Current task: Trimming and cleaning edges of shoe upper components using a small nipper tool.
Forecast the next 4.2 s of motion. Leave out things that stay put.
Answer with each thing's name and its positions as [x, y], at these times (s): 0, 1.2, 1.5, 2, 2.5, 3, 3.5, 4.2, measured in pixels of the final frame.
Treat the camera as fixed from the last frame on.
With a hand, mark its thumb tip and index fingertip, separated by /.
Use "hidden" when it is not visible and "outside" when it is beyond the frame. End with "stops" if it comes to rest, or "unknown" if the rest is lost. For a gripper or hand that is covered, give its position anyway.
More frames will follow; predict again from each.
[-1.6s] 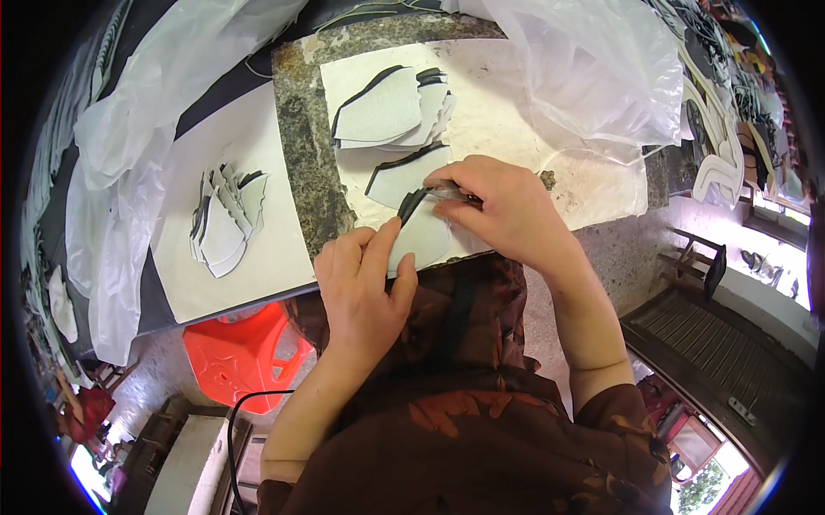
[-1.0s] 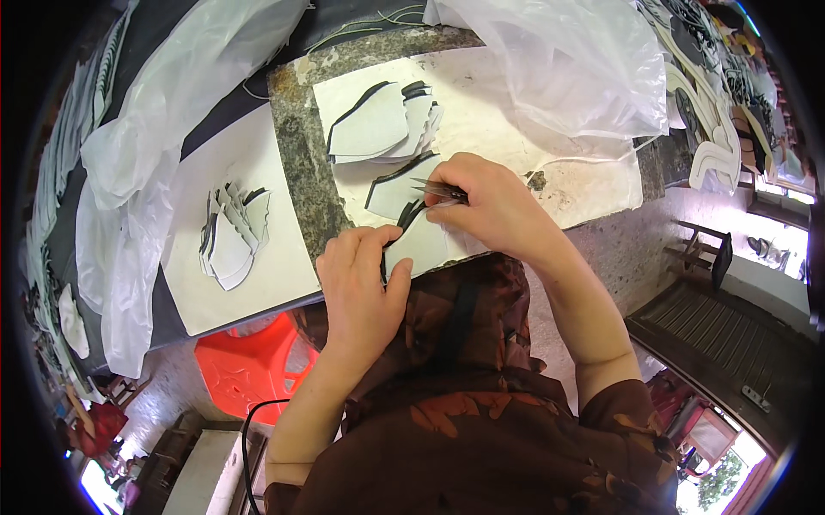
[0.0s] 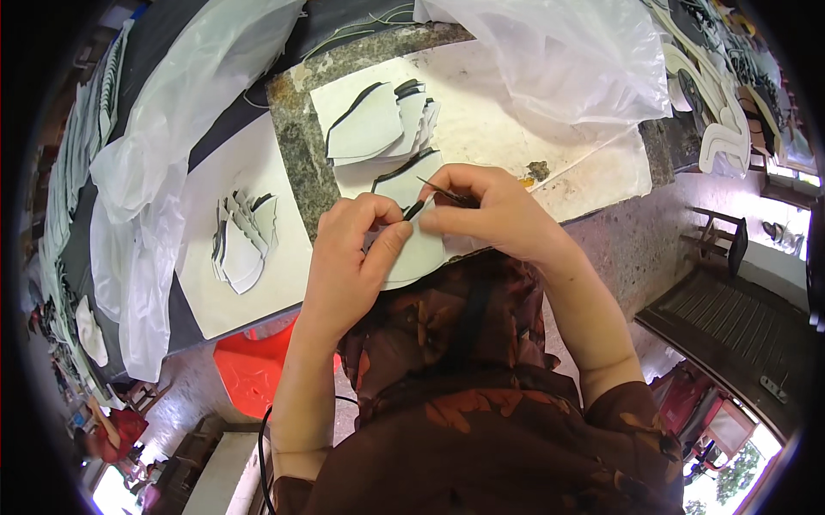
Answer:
small black thread nippers: [451, 196] [490, 175] [492, 176] [484, 192] [461, 223] [445, 215] [449, 215] [456, 307]
grey shoe upper piece with black edge: [415, 252] [426, 266] [426, 273] [429, 268] [397, 262] [438, 271] [445, 271] [239, 260]
thin white tape strip: [574, 160] [584, 157] [585, 153] [582, 162] [566, 146] [580, 145] [580, 142] [560, 178]
left hand: [404, 235]/[392, 228] [417, 256]/[418, 246] [413, 262]/[420, 245] [414, 252]/[431, 243] [402, 220]/[413, 222] [443, 230]/[450, 212] [446, 225]/[455, 206] [249, 251]/[217, 214]
right hand: [428, 214]/[423, 199] [457, 203]/[460, 194] [454, 205]/[457, 192] [453, 224]/[452, 224] [466, 216]/[445, 195] [461, 209]/[450, 194] [464, 212]/[455, 202] [454, 298]/[423, 286]

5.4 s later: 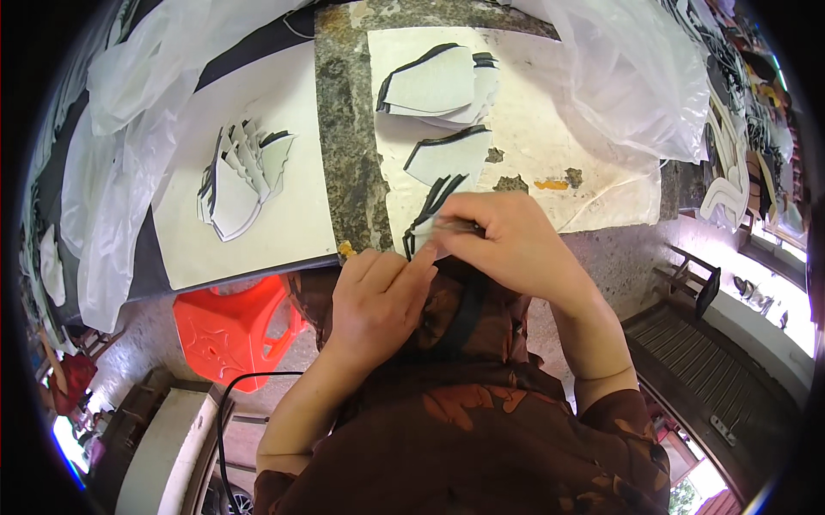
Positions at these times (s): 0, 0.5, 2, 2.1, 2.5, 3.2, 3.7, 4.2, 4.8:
small black thread nippers: [459, 227] [454, 223] [465, 186] [465, 186] [464, 184] [466, 169] [473, 161] stops
grey shoe upper piece with black edge: [428, 239] [427, 236] [451, 227] [451, 227] [454, 226] [462, 219] [467, 215] stops
thin white tape strip: [601, 197] [601, 192] [592, 164] [593, 164] [594, 164] [601, 156] stops
left hand: [426, 271]/[431, 249] [420, 273]/[429, 250] [422, 257]/[428, 227] [423, 257]/[428, 226] [430, 254]/[431, 224] [437, 246]/[440, 215] [444, 238]/[444, 204] [449, 229]/[449, 196] [448, 226]/[451, 193]
right hand: [442, 237]/[448, 229] [442, 234]/[450, 224] [465, 196]/[469, 182] [464, 196]/[469, 182] [462, 195]/[470, 183] [456, 180]/[469, 168] [461, 172]/[472, 161] [459, 168]/[474, 159] [463, 170]/[480, 160]

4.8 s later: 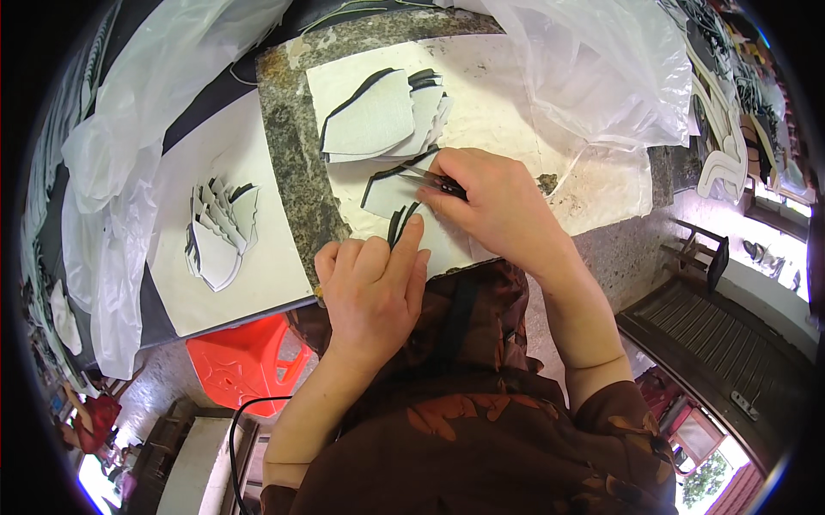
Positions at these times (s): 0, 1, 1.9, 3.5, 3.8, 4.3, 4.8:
small black thread nippers: [440, 182] [462, 185] [517, 235] [491, 191] [448, 247] [441, 243] [435, 280]
grey shoe upper piece with black edge: [438, 241] [431, 242] [419, 286] [408, 297] [387, 305] [416, 298] [397, 296]
thin white tape strip: [575, 154] [578, 164] [614, 191] [602, 186] [591, 170] stops
left hand: [421, 254]/[418, 221] [423, 252]/[404, 213] [395, 209]/[380, 211] [434, 263]/[417, 256] [404, 261]/[411, 250] [423, 256]/[429, 235] [392, 250]/[405, 234]
right hand: [428, 196]/[445, 181] [450, 216]/[453, 199] [476, 274]/[474, 263] [461, 219]/[444, 213] [470, 248]/[446, 228] [458, 246]/[446, 247] [453, 213]/[438, 239]

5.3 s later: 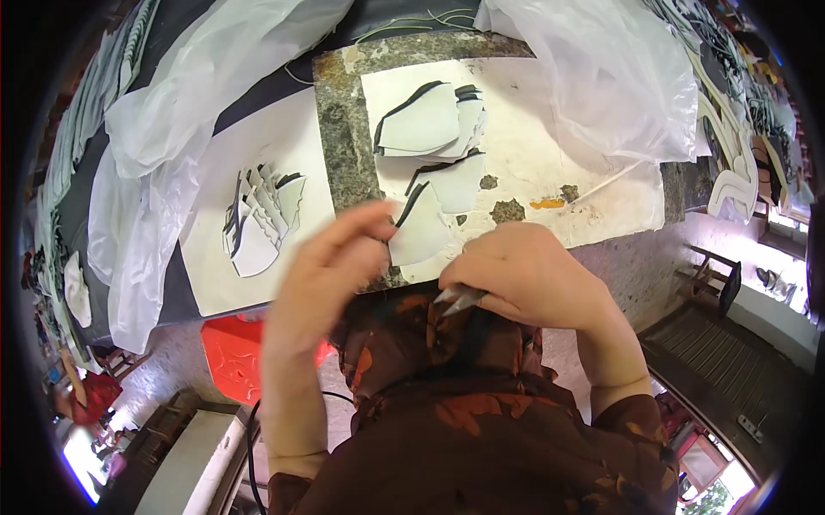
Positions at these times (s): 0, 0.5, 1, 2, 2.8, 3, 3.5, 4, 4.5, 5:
small black thread nippers: [460, 299] [477, 261] [428, 235] [423, 229] [425, 230] [425, 230] [426, 228] [435, 216] [450, 200] [457, 194]
grey shoe upper piece with black edge: [421, 228] [421, 228] [413, 262] [416, 262] [415, 259] [414, 258] [417, 259] [423, 250] [431, 240] [436, 237]
thin white tape strip: [599, 187] [603, 189] [575, 194] [579, 193] [578, 192] [577, 191] [578, 191] [580, 188] [587, 177] [593, 176]
left hand: [368, 246]/[389, 214] [431, 278]/[428, 268] [415, 291]/[414, 266] [415, 286]/[413, 263] [416, 281]/[414, 263] [416, 282]/[413, 263] [416, 282]/[413, 264] [416, 276]/[411, 244] [416, 275]/[413, 239] [418, 272]/[421, 232]
right hand: [469, 296]/[456, 283] [457, 279]/[452, 263] [415, 249]/[422, 249] [420, 236]/[429, 232] [419, 239]/[428, 233] [419, 236]/[427, 230] [419, 234]/[429, 227] [431, 221]/[443, 216] [446, 204]/[456, 199] [445, 198]/[458, 192]

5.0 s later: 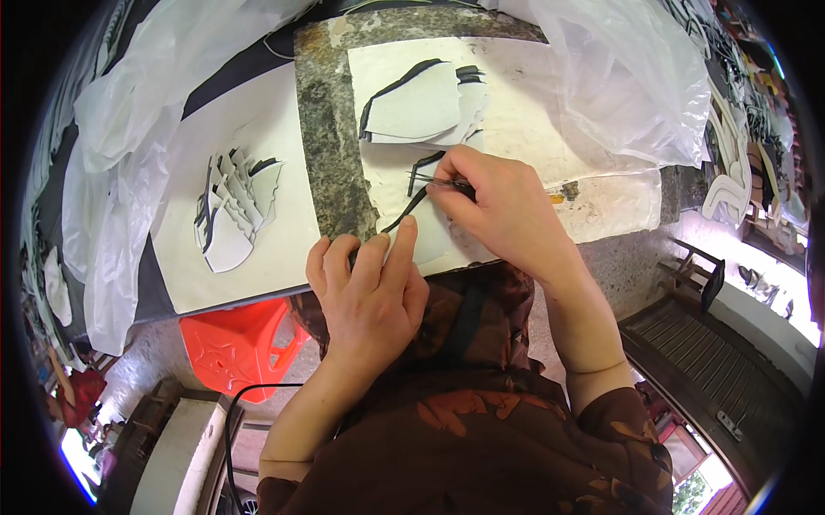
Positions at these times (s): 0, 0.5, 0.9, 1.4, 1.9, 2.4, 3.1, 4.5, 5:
small black thread nippers: [450, 184] [458, 176] [458, 177] [492, 176] [416, 201] [428, 218] [448, 249] [474, 259] [439, 323]
grey shoe upper piece with black edge: [427, 232] [433, 228] [434, 229] [436, 223] [388, 240] [377, 283] [401, 306] [232, 252] [232, 241]
thin white tape strip: [598, 175] [608, 176] [611, 177] [625, 192] [596, 166] [579, 183] [614, 193] [610, 203] [621, 212]
left hand: [405, 267]/[409, 225] [409, 266]/[421, 208] [412, 264]/[425, 200] [425, 257]/[408, 212] [394, 256]/[384, 211] [382, 246]/[378, 238] [407, 263]/[413, 244] [211, 223]/[196, 194] [430, 278]/[441, 257]
right hand: [437, 188]/[451, 182] [444, 180]/[458, 173] [443, 179]/[460, 175] [467, 184]/[468, 173] [419, 227]/[409, 200] [410, 243]/[393, 220] [452, 262]/[436, 234] [453, 276]/[443, 261] [453, 323]/[431, 314]

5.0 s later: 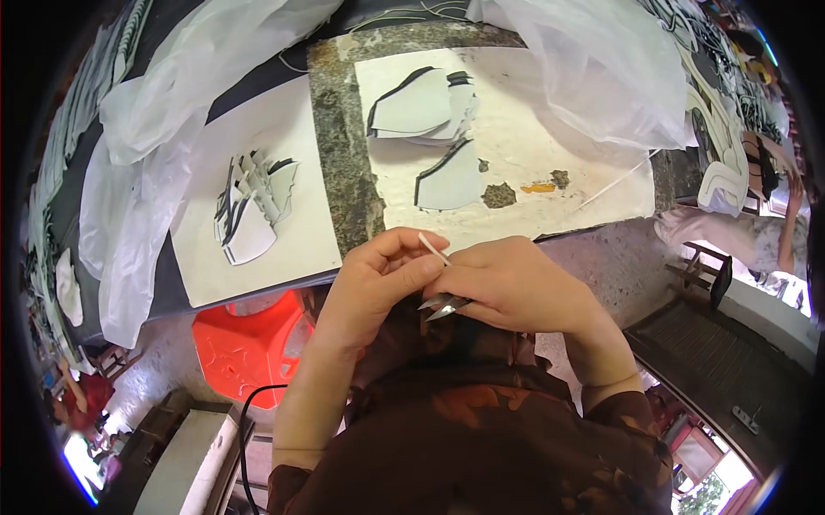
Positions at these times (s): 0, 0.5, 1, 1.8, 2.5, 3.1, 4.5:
small black thread nippers: [443, 305] [494, 241] [474, 297] [442, 213] [443, 214] [447, 215] [485, 182]
grey shoe upper piece with black edge: [450, 182] [450, 182] [448, 225] [420, 237] [426, 240] [435, 240] [460, 225]
thin white tape strip: [606, 191] [612, 187] [584, 211] [582, 196] [582, 193] [578, 195] [598, 185]
left hand: [434, 261]/[444, 244] [449, 249]/[444, 214] [438, 288]/[443, 255] [423, 280]/[428, 252] [423, 266]/[424, 251] [424, 266]/[425, 227] [435, 257]/[440, 217]
right hand: [457, 306]/[436, 296] [469, 260]/[466, 250] [441, 310]/[444, 303] [435, 222]/[441, 219] [436, 223]/[446, 221] [447, 221]/[457, 219] [478, 188]/[488, 185]

